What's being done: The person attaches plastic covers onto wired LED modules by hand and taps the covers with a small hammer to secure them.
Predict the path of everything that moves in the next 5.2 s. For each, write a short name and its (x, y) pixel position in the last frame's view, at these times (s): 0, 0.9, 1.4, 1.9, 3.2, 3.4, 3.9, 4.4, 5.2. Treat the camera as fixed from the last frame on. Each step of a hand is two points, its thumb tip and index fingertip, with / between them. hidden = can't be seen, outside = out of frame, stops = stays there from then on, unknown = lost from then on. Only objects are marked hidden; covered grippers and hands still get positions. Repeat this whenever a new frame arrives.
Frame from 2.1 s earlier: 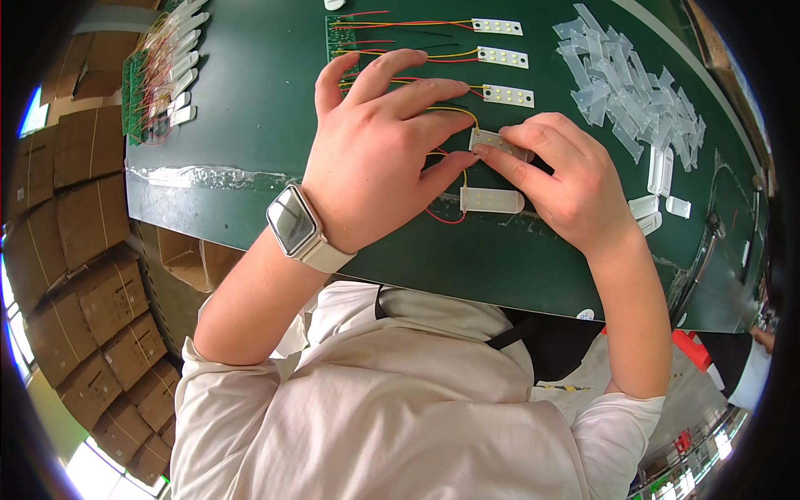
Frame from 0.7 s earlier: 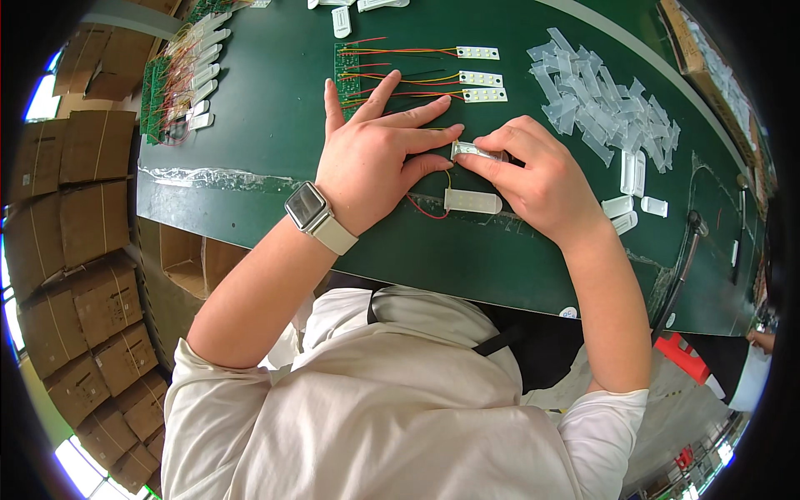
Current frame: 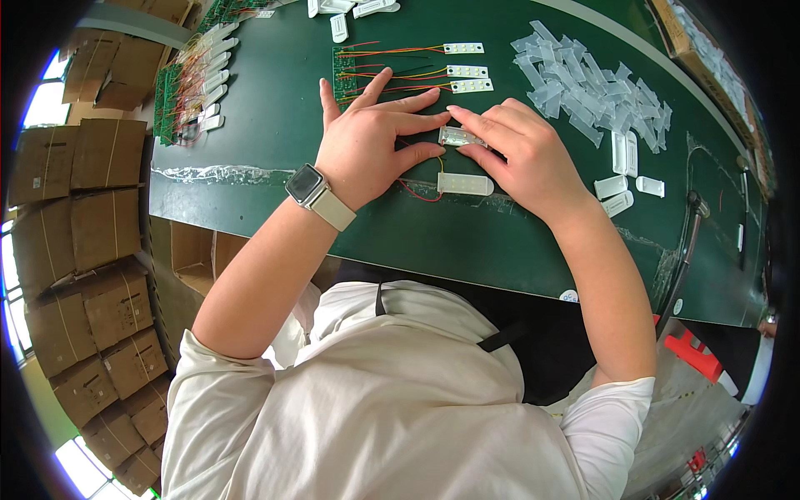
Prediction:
wired LED module in white housing: (464, 137) (466, 139) (466, 139) (466, 139) (470, 141) (471, 141) (475, 141) (474, 141) (480, 138)
translucent plastic cover: hidden hidden hidden (558, 103) (473, 140) (474, 139) (477, 140) (476, 141) (482, 137)
right hand: (470, 150)/(450, 112) (569, 127)/(577, 104) (554, 112)/(550, 88) (554, 113)/(560, 98) (468, 152)/(468, 121) (470, 152)/(471, 122) (461, 134)/(478, 116) (459, 135)/(487, 132) (471, 122)/(499, 118)

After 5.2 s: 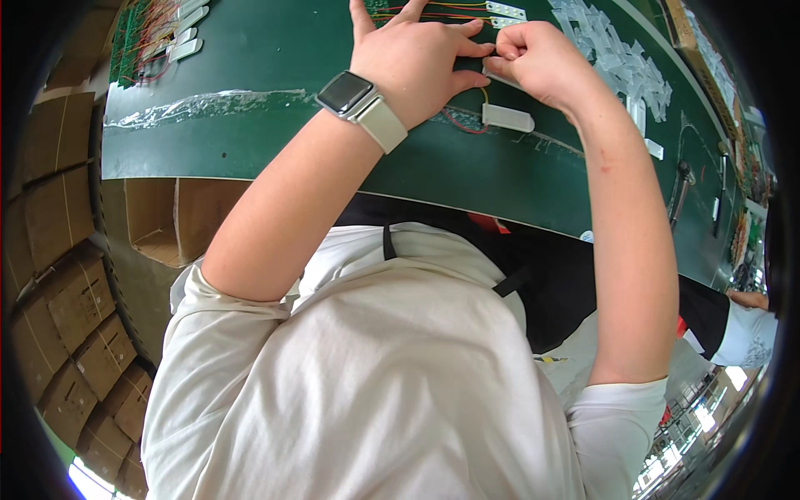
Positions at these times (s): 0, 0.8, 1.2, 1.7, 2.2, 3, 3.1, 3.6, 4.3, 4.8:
small black-handled hammer: (678, 200) (678, 200) (678, 200) (678, 200) (678, 200) (675, 206) (679, 207) (587, 129) (573, 115) (588, 133)
right hand: (490, 62)/(525, 62) (479, 64)/(522, 65) (472, 68)/(511, 70) (484, 69)/(516, 71) (472, 67)/(509, 69) (665, 218)/(673, 215) (668, 222)/(672, 215) (587, 165)/(578, 145) (569, 156)/(571, 135) (584, 167)/(589, 151)

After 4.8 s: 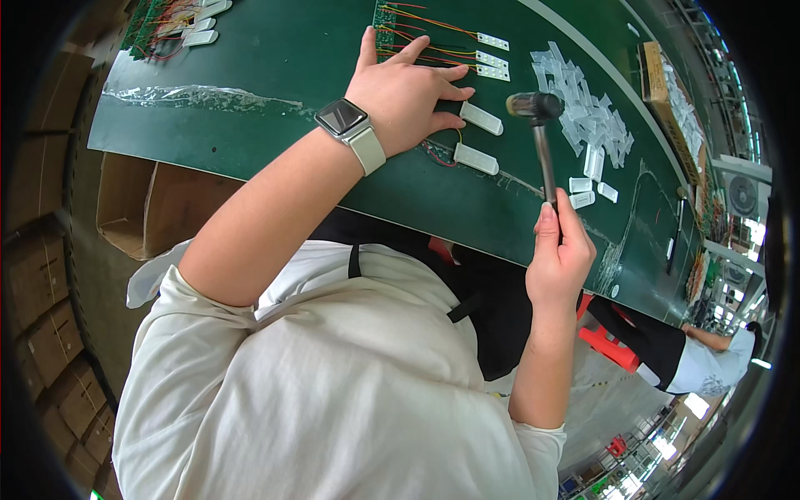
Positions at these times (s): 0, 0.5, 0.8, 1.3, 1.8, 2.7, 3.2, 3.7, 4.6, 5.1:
wired LED module in white housing: (481, 119) (481, 119) (481, 119) (480, 117) (468, 105) (464, 116) (474, 122) (476, 130) (476, 121) (476, 121)
translucent plastic cover: (481, 119) (481, 119) (481, 119) (480, 117) (468, 105) (464, 116) (474, 122) (476, 130) (476, 121) (476, 121)
small black-handled hammer: (548, 175) (632, 240) (624, 257) stops
left hand: (456, 120)/(462, 92) (438, 77)/(443, 50) (351, 60)/(355, 34) (330, 104)/(325, 91) (331, 124)/(336, 81) (324, 130)/(330, 92) (322, 132)/(331, 94) (321, 130)/(328, 93) outside (450, 44)/(456, 22)
right hand: (541, 205)/(546, 191) (618, 260)/(628, 256) (619, 234)/(630, 224) (482, 129)/(491, 109) (477, 120)/(483, 114) (471, 135)/(478, 119) (472, 139)/(480, 111) (467, 139)/(478, 131) (546, 217)/(558, 204) (547, 179)/(586, 174)

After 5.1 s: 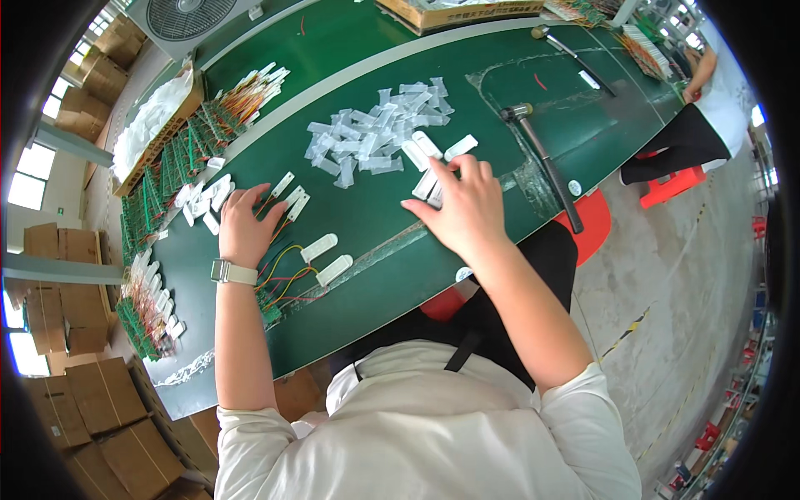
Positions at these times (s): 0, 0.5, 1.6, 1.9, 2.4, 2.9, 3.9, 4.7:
white plastic housing: (415, 155) (427, 146) (419, 158) (333, 219) (338, 222) (310, 221) stops
white wired LED board: (299, 207) (299, 207) (299, 207) (299, 207) (306, 222) (277, 203) (302, 211) (304, 207)
left hand: (277, 206)/(266, 189) (277, 216)/(264, 203) (276, 227)/(276, 219) (257, 224)/(257, 213) (288, 234)/(284, 233) (266, 219)/(265, 220) (260, 279)/(249, 276) (267, 271)/(256, 266)
right hand: (416, 201)/(434, 161) (427, 159)/(439, 146) (431, 149)/(420, 139) (357, 206)/(343, 197) (358, 219)/(343, 206) (324, 217)/(320, 200) (308, 207)/(298, 201) (310, 204)/(300, 200)

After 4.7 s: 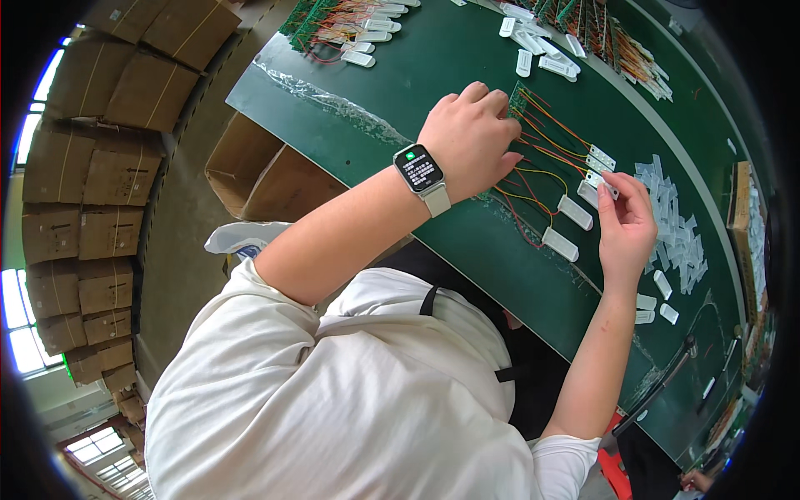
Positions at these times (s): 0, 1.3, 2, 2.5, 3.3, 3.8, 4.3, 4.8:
white wired LED board: (601, 184) (601, 185) (603, 186) (601, 184) (593, 198) (590, 196) (600, 204) (590, 199)
left hand: (512, 153)/(508, 137) (511, 154)/(511, 142) (511, 153)/(521, 140) (516, 156)/(528, 144) (530, 162)/(538, 158) (524, 159)/(535, 156) (542, 165)/(548, 158) (532, 156)/(539, 152)
right hand: (602, 187)/(602, 173) (602, 185)/(602, 172) (602, 187)/(602, 173) (595, 186)/(596, 172) (592, 207)/(594, 195) (586, 205)/(592, 194) (596, 214)/(598, 196) (597, 222)/(589, 202)

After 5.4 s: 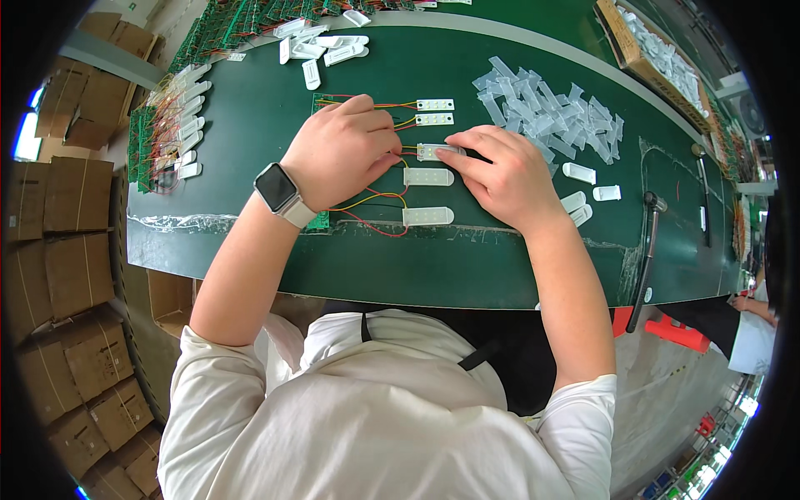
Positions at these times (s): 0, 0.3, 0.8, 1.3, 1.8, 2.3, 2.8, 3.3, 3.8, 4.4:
left hand: (388, 157)/(389, 150) (397, 150)/(395, 146) (402, 148)/(400, 140) (396, 138)/(401, 125) (404, 147)/(411, 125) (410, 152)/(418, 121) (404, 146)/(414, 120) (410, 142)/(422, 120) (416, 150)/(421, 119) (412, 154)/(418, 120)

